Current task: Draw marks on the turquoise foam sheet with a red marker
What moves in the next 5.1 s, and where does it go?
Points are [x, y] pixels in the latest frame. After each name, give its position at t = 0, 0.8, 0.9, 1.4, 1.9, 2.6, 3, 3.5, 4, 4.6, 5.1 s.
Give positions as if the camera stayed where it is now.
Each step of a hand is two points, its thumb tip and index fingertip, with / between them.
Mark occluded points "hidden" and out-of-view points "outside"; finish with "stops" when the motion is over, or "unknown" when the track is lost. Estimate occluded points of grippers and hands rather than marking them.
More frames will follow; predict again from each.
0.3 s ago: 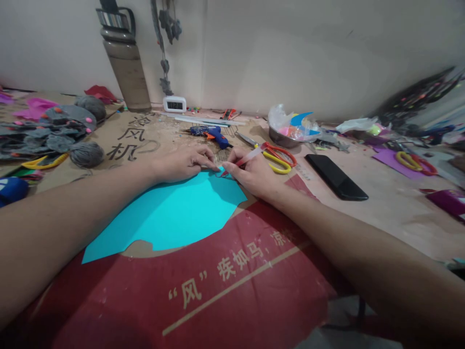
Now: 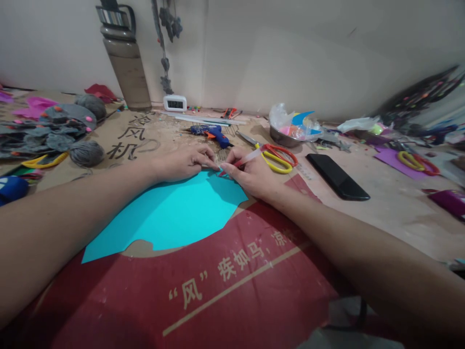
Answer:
red marker pen: [246, 159] [244, 160] [244, 160] [256, 151] [258, 150] [253, 149] [248, 159] [244, 160] [246, 160] [251, 163] [241, 174]
small gray felt template: [215, 173] [215, 173] [215, 173] [215, 173] [215, 173] [215, 173] [216, 168] [220, 171] [222, 170] [221, 167] [207, 180]
left hand: [204, 166]/[217, 172] [204, 166]/[216, 172] [204, 165]/[216, 172] [202, 165]/[219, 170] [200, 167]/[217, 172] [191, 177]/[212, 181] [177, 180]/[196, 179] [182, 183]/[201, 182] [193, 190]/[203, 185] [195, 191]/[207, 183] [194, 191]/[205, 187]
right hand: [221, 165]/[228, 171] [218, 165]/[226, 172] [217, 165]/[225, 171] [230, 152]/[239, 160] [234, 149]/[241, 159] [235, 147]/[238, 158] [227, 154]/[223, 161] [224, 157]/[221, 165] [225, 155]/[223, 164] [227, 155]/[221, 158] [215, 173]/[207, 174]

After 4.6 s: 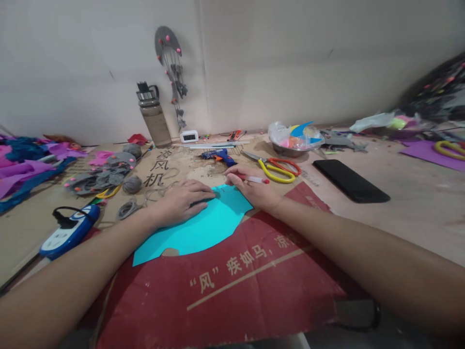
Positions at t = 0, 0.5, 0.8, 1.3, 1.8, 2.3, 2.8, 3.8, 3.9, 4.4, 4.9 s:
red marker pen: [250, 178] [243, 188] [243, 189] [247, 181] [243, 185] [246, 184] [245, 185] [247, 182] [247, 182] [248, 181] [249, 177]
small gray felt template: [229, 183] [218, 195] [213, 196] [217, 198] stops
left hand: [208, 205]/[218, 198] [207, 205]/[216, 201] [195, 192]/[204, 191] [207, 206]/[216, 202] [207, 206]/[217, 201] [207, 203]/[213, 198] [207, 184]/[208, 187] [207, 193]/[209, 185] [207, 194]/[208, 186] [212, 200]/[217, 199] [212, 204]/[217, 198]
right hand: [229, 174]/[226, 177] [221, 189]/[216, 190] [221, 191]/[215, 193] [225, 181]/[220, 183] [221, 189]/[217, 190] [222, 185]/[219, 186] [223, 184]/[219, 185] [227, 179]/[222, 180] [226, 179]/[222, 180] [227, 178]/[224, 179] [230, 174]/[227, 175]

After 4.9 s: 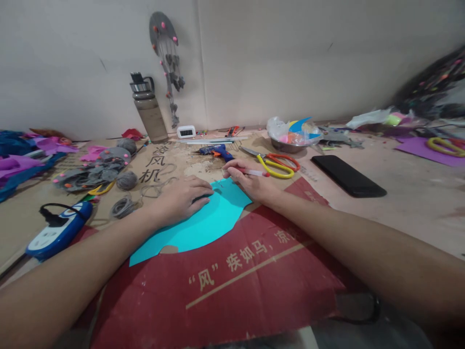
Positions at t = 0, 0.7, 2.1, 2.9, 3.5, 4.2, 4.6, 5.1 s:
red marker pen: [248, 172] [240, 183] [244, 171] [243, 171] [223, 158] [223, 165] stops
small gray felt template: [217, 191] [216, 194] [215, 193] [214, 192] stops
right hand: [229, 169]/[226, 170] [219, 183]/[215, 184] [225, 171]/[225, 173] [224, 170]/[225, 173] [208, 167]/[210, 170] [210, 173]/[213, 179] stops

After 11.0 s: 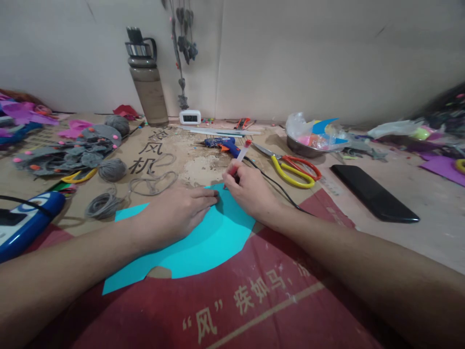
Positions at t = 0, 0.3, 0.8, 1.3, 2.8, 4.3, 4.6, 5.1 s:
red marker pen: [239, 160] [239, 161] [239, 160] [238, 161] [237, 164] [240, 186] [236, 187] [236, 187]
turquoise foam sheet: [187, 240] [187, 240] [187, 240] [187, 240] [187, 240] [187, 240] [186, 234] [184, 230]
left hand: [209, 207]/[219, 203] [209, 207]/[219, 202] [209, 206]/[219, 203] [208, 208]/[218, 202] [192, 204]/[209, 199] [193, 205]/[210, 197] [193, 203]/[210, 196] [208, 188]/[212, 185]
right hand: [226, 174]/[228, 181] [227, 174]/[229, 182] [228, 176]/[229, 183] [226, 177]/[228, 185] [223, 181]/[227, 190] [227, 185]/[226, 177] [223, 188]/[227, 177] [222, 186]/[228, 175]

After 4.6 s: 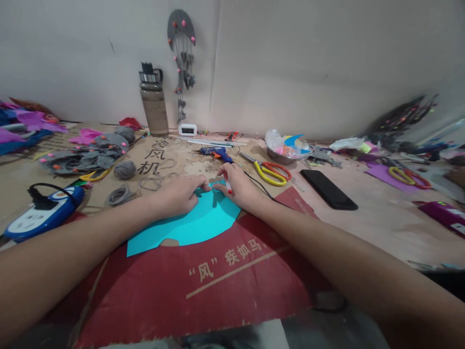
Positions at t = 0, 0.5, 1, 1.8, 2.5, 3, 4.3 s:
red marker pen: [227, 184] [227, 185] [228, 186] [239, 172] [231, 175] stops
small gray felt template: [217, 195] [219, 195] [218, 186] [209, 192] stops
left hand: [194, 196]/[207, 191] [205, 184]/[208, 183] [214, 186]/[209, 186] stops
right hand: [217, 185]/[220, 177] [217, 184]/[221, 176] [217, 186]/[221, 177] [221, 172]/[222, 173] [214, 182]/[218, 188] stops

